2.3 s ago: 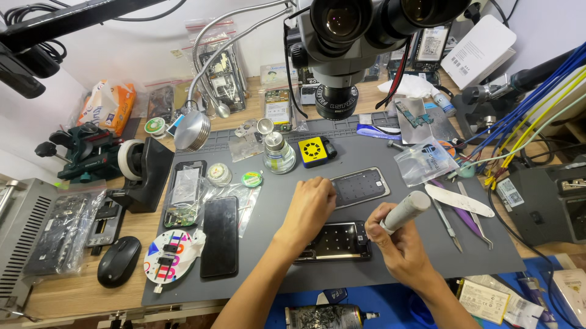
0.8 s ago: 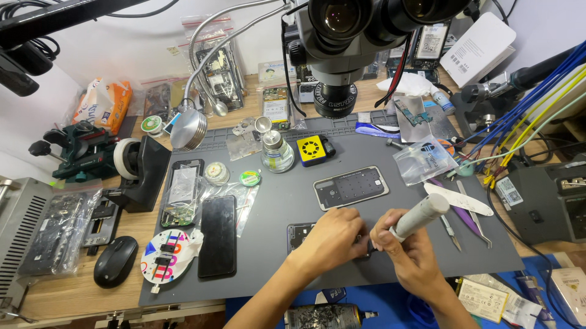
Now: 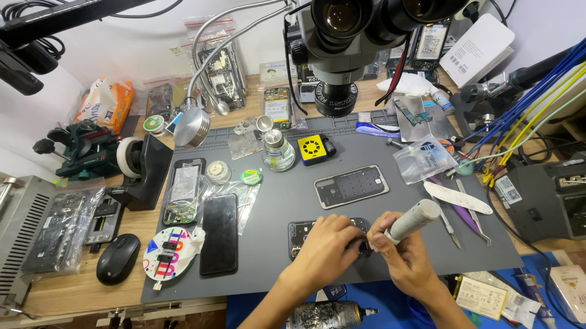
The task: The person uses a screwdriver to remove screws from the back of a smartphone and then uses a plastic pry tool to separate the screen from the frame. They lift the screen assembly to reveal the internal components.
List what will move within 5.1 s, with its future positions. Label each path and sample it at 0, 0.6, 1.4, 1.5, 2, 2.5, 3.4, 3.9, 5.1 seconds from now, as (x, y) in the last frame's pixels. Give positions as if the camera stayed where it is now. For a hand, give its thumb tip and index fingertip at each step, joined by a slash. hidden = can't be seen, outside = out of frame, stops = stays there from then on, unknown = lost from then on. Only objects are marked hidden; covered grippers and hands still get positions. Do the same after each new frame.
gray electric screwdriver: (410, 222) (411, 222) (446, 214) (431, 214) (399, 224) (403, 220) (409, 214) (427, 194) hidden
left hand: (360, 244)/(361, 239) (369, 253)/(366, 248) (366, 242)/(359, 240) (342, 208)/(340, 210) (349, 224)/(353, 218) (361, 253)/(357, 251) (363, 254)/(359, 250) (362, 246)/(352, 257) (346, 260)/(337, 225)
right hand: (378, 237)/(381, 228) (379, 236)/(383, 227) (410, 223)/(412, 218) (396, 227)/(399, 221) (369, 238)/(372, 229) (371, 235)/(374, 227) (376, 231)/(379, 224) (392, 202)/(396, 200) outside/(371, 304)

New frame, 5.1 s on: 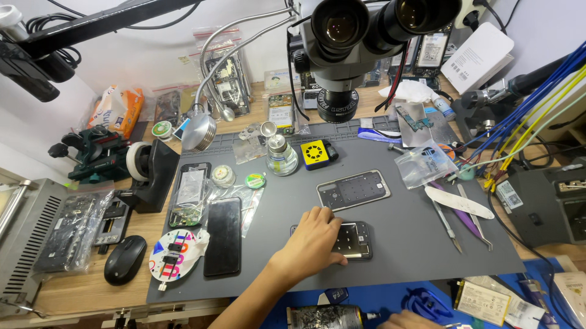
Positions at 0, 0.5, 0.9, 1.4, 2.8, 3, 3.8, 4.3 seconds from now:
black smartphone with purple frame: (333, 241) (328, 241) (328, 177) (324, 192) (311, 226) (315, 239) stops
left hand: (345, 264)/(336, 229) (338, 239)/(333, 220) (323, 188)/(321, 174) (335, 188)/(338, 194) (318, 211)/(320, 211) (325, 229)/(325, 224) (338, 244)/(334, 225) (341, 245)/(337, 233)
right hand: outside/(371, 309) (373, 310)/(366, 293) (376, 187)/(366, 168) (368, 199)/(346, 171) (365, 324)/(370, 320) (377, 316)/(386, 328) (359, 203)/(358, 193) (351, 210)/(353, 203)

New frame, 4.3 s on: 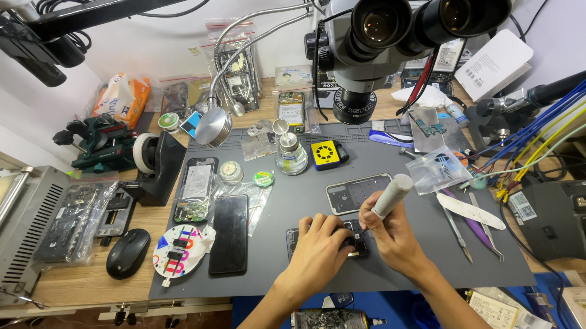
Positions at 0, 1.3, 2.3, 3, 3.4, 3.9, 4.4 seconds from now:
gray electric screwdriver: (389, 198) (396, 197) (455, 209) (443, 214) (452, 205) (422, 194) (409, 194)
left hand: (352, 248)/(348, 236) (362, 231)/(355, 230) (350, 190)/(346, 193) (342, 243)/(332, 230) (317, 234)/(299, 203) (331, 265)/(298, 214) (330, 269)/(299, 223)
right hand: (367, 214)/(369, 206) (373, 213)/(373, 204) (425, 218)/(426, 207) (416, 221)/(419, 210) (424, 212)/(427, 202) (398, 205)/(399, 196) (384, 207)/(387, 197)

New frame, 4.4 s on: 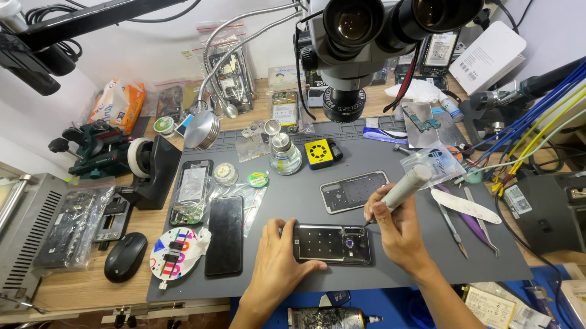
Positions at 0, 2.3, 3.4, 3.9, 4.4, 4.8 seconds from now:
black smartphone with purple frame: (332, 244) (333, 245) (333, 245) (340, 246) (345, 248) (329, 236)
left hand: (327, 268)/(295, 222) (362, 229)/(355, 222) (360, 190)/(358, 190) (328, 269)/(324, 233) (334, 253)/(326, 255) (321, 230)/(327, 213)
right hand: (377, 204)/(380, 194) (347, 328)/outside (447, 244)/(444, 227) (361, 258)/(369, 250) (366, 244)/(359, 233) (359, 235)/(345, 218)

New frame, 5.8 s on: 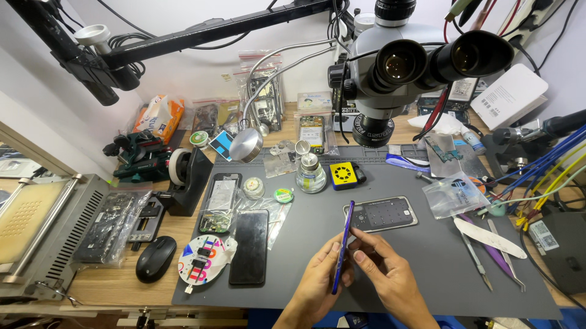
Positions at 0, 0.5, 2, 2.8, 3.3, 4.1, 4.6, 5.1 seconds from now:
black smartphone with purple frame: (343, 247) (310, 244) (234, 179) (205, 147) (206, 151) (190, 148) (258, 242) (356, 240)
left hand: (339, 242)/(354, 229) (303, 239)/(297, 224) (231, 173)/(227, 161) (204, 133)/(201, 118) (207, 138)/(202, 120) (192, 138)/(177, 113) (260, 235)/(249, 208) (355, 225)/(345, 204)
right hand: (358, 256)/(353, 231) (329, 245)/(321, 227) (266, 126)/(264, 113) (224, 124)/(222, 116) (227, 119)/(225, 116) (228, 125)/(224, 111) (303, 211)/(296, 194) (377, 214)/(375, 208)

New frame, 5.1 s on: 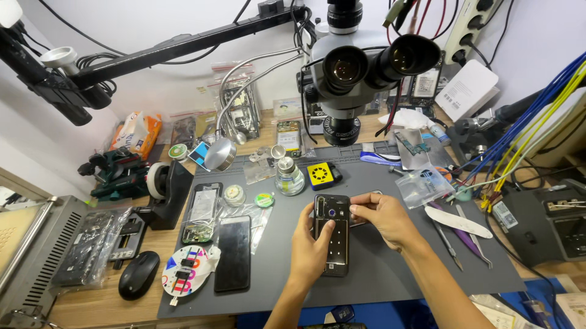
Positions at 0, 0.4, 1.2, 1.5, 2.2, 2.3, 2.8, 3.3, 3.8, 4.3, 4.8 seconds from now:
black smartphone with purple frame: (331, 235) (334, 232) (328, 231) (325, 230) (297, 244) (296, 244) (296, 245) stops
left hand: (331, 221)/(320, 202) (333, 218)/(323, 200) (327, 216)/(317, 198) (323, 216)/(312, 200) (294, 231)/(286, 214) (294, 231)/(288, 214) (294, 234)/(285, 215) stops
right hand: (352, 209)/(350, 204) (355, 206)/(350, 202) (351, 204)/(343, 205) (357, 202)/(348, 204) (344, 184)/(348, 186) (344, 183)/(348, 185) (363, 172)/(356, 172) (373, 214)/(372, 188) (355, 172)/(358, 175) (354, 179)/(357, 181) (360, 153)/(360, 155)

